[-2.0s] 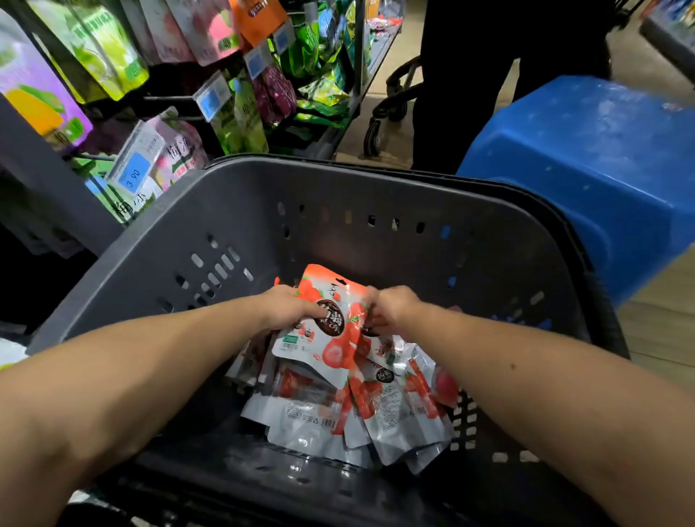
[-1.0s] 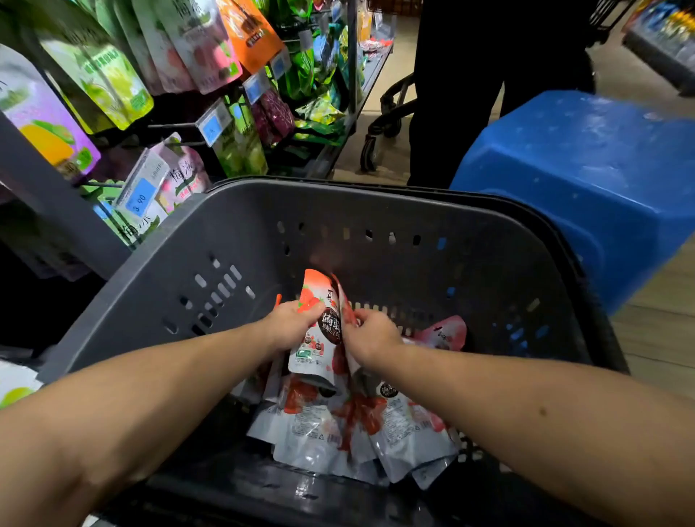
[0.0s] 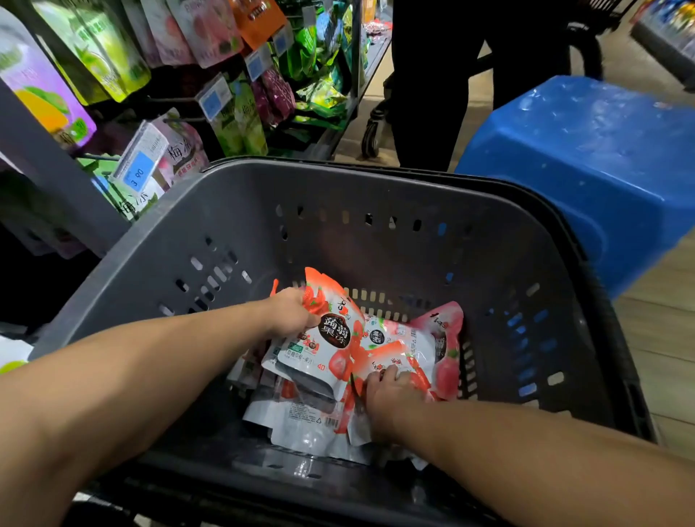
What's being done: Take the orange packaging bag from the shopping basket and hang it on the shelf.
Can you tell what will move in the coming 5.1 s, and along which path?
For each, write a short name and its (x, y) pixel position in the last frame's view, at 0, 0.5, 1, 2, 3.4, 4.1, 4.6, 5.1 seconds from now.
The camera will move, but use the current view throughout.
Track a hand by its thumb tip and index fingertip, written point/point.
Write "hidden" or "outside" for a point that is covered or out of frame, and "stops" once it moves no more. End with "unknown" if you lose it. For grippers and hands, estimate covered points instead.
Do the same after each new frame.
orange strawberry jelly pouch: (307, 337) (280, 283) (179, 279) hidden outside outside outside outside
orange strawberry jelly pouch: (328, 337) (305, 283) (220, 269) hidden outside outside outside outside
orange strawberry jelly pouch: (389, 375) (403, 338) (318, 254) hidden outside outside outside hidden
left hand: (314, 321)/(314, 324) (291, 265)/(291, 262) (201, 219)/(197, 266) outside outside outside outside outside
right hand: (376, 433)/(381, 375) (392, 300)/(391, 311) (315, 228)/(309, 231) outside outside outside outside outside

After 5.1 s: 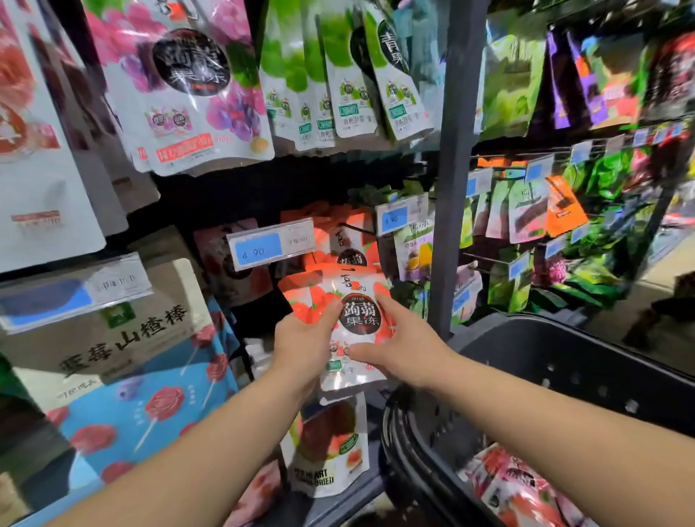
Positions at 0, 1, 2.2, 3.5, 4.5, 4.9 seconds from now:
orange strawberry jelly pouch: (304, 315) (309, 346) (310, 347) (312, 343) (390, 300) (390, 295)
orange strawberry jelly pouch: (355, 326) (375, 298) (387, 288) (347, 265) (338, 240) (338, 240)
left hand: (336, 298)/(336, 310) (302, 303)/(309, 335) (304, 308)/(312, 333) (306, 308)/(316, 323) (377, 303)/(352, 244) (376, 294)/(356, 242)
right hand: (347, 352)/(376, 286) (385, 321)/(398, 265) (409, 313)/(420, 270) (366, 284)/(369, 257) (421, 304)/(421, 256) (417, 300)/(418, 255)

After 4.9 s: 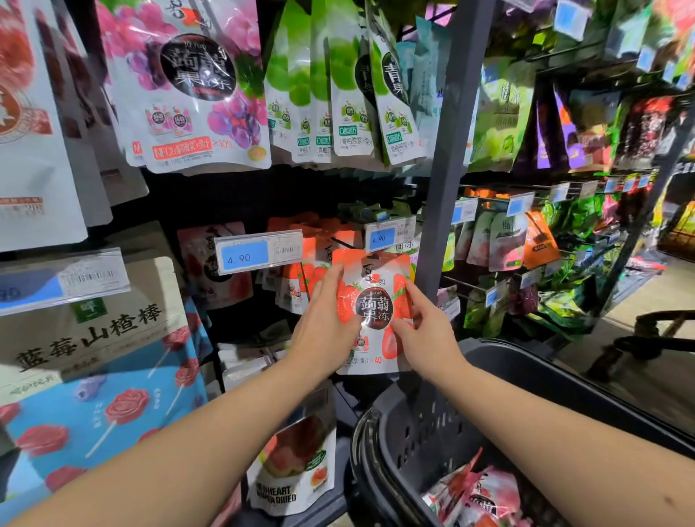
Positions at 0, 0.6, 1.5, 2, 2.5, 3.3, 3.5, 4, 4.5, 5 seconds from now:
orange strawberry jelly pouch: (371, 312) (355, 298) (325, 282) (317, 277) (329, 287) stops
left hand: (358, 310)/(343, 257) (340, 318)/(334, 306) (321, 273)/(289, 275) (327, 282)/(291, 273) (333, 311)/(299, 294) outside outside outside/(490, 512) outside (512, 519)/outside
right hand: (398, 319)/(402, 275) (349, 330)/(367, 293) (332, 309)/(350, 268) (321, 303)/(336, 262) (364, 334)/(367, 299) outside outside outside outside outside

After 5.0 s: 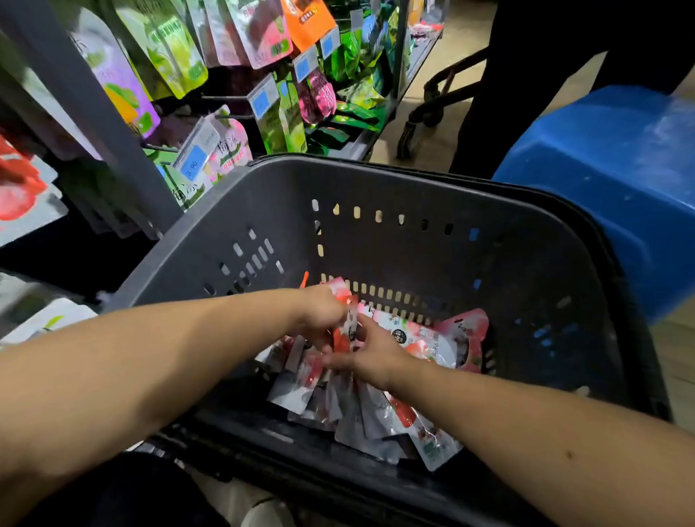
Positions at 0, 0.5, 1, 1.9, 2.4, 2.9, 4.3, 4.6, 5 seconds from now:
orange strawberry jelly pouch: (343, 342) (362, 319) (336, 316) (338, 314) (333, 308) (327, 294) (302, 257) (257, 223) (206, 207)
orange strawberry jelly pouch: (424, 424) (424, 424) (424, 403) (406, 405) (411, 406) (406, 387) (332, 264) (296, 224) (251, 207)
left hand: (332, 321)/(336, 328) (352, 302)/(337, 315) (355, 326)/(319, 319) (340, 322)/(330, 320) (340, 318)/(331, 313) (330, 298)/(324, 299) (327, 268)/(328, 269) (289, 215)/(292, 226) (239, 194)/(245, 214)
right hand: (329, 365)/(345, 323) (383, 326)/(377, 313) (397, 351)/(411, 347) (393, 395)/(421, 368) (398, 401)/(422, 373) (401, 382)/(412, 359) (336, 270)/(337, 274) (307, 230)/(302, 241) (328, 237)/(304, 240)

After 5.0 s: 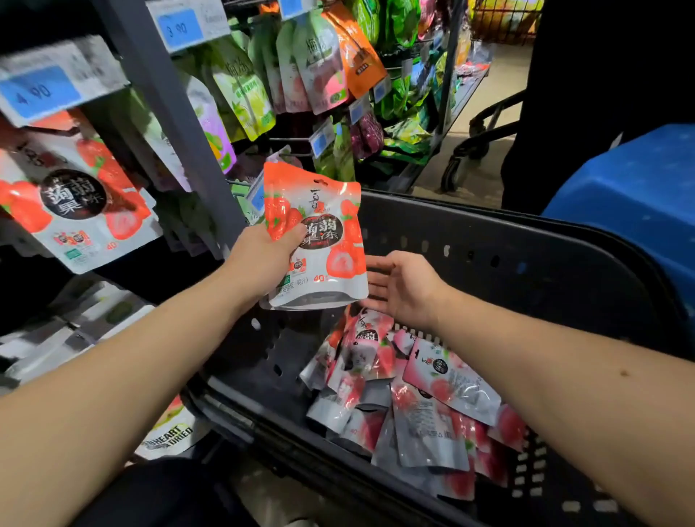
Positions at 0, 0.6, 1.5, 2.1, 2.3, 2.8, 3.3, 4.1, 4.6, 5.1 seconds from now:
orange strawberry jelly pouch: (288, 237) (227, 225) outside outside outside outside outside outside outside outside
orange strawberry jelly pouch: (319, 237) (198, 212) hidden hidden hidden hidden outside outside outside outside
orange strawberry jelly pouch: (326, 353) (327, 351) hidden hidden hidden outside outside (5, 227) (26, 201) outside
left hand: (302, 224)/(305, 241) (248, 206)/(261, 217) outside/(25, 370) outside outside outside/(17, 389) outside/(14, 329) outside/(16, 317) outside/(4, 337) outside/(14, 323)
right hand: (376, 264)/(353, 265) (331, 325)/(334, 322) (257, 199)/(270, 187) outside outside (81, 319)/(102, 247) (98, 249)/(129, 184) (117, 248)/(129, 187) (116, 227)/(116, 186) (105, 218)/(99, 207)

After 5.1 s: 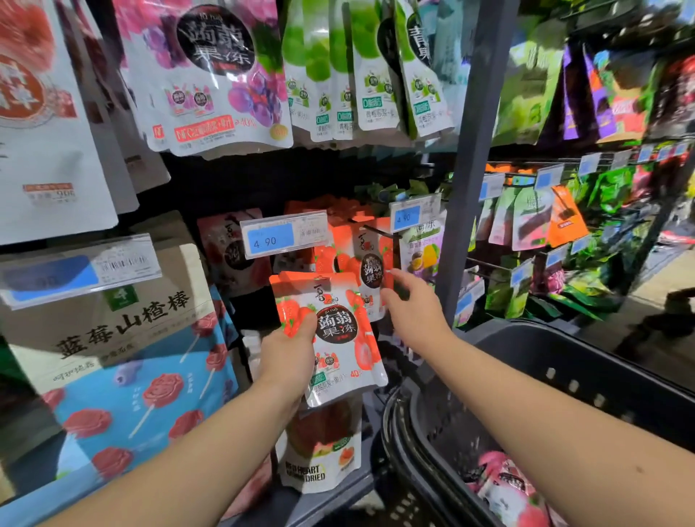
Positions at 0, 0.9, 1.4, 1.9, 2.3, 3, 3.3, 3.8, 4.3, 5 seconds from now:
orange strawberry jelly pouch: (304, 331) (341, 349) (334, 348) (334, 348) (329, 350) (322, 347) (351, 345) (400, 302) (395, 290) (393, 292)
orange strawberry jelly pouch: (336, 334) (412, 318) (390, 307) (392, 305) (389, 304) (361, 269) (358, 247) stops
orange strawberry jelly pouch: (367, 269) (333, 256) stops
left hand: (312, 310)/(318, 335) (338, 316)/(343, 342) (329, 315)/(337, 334) (330, 317)/(336, 335) (324, 318)/(331, 341) (318, 317)/(322, 338) (345, 316)/(348, 327) (400, 272)/(393, 290) (376, 288)/(378, 279) (374, 302)/(374, 279)
right hand: (383, 289)/(379, 279) (390, 324)/(427, 261) (390, 315)/(420, 257) (397, 312)/(429, 258) (399, 310)/(430, 256) (373, 289)/(391, 274) (397, 284)/(401, 273) (397, 322)/(426, 265) (392, 303)/(419, 261) (370, 316)/(419, 253)

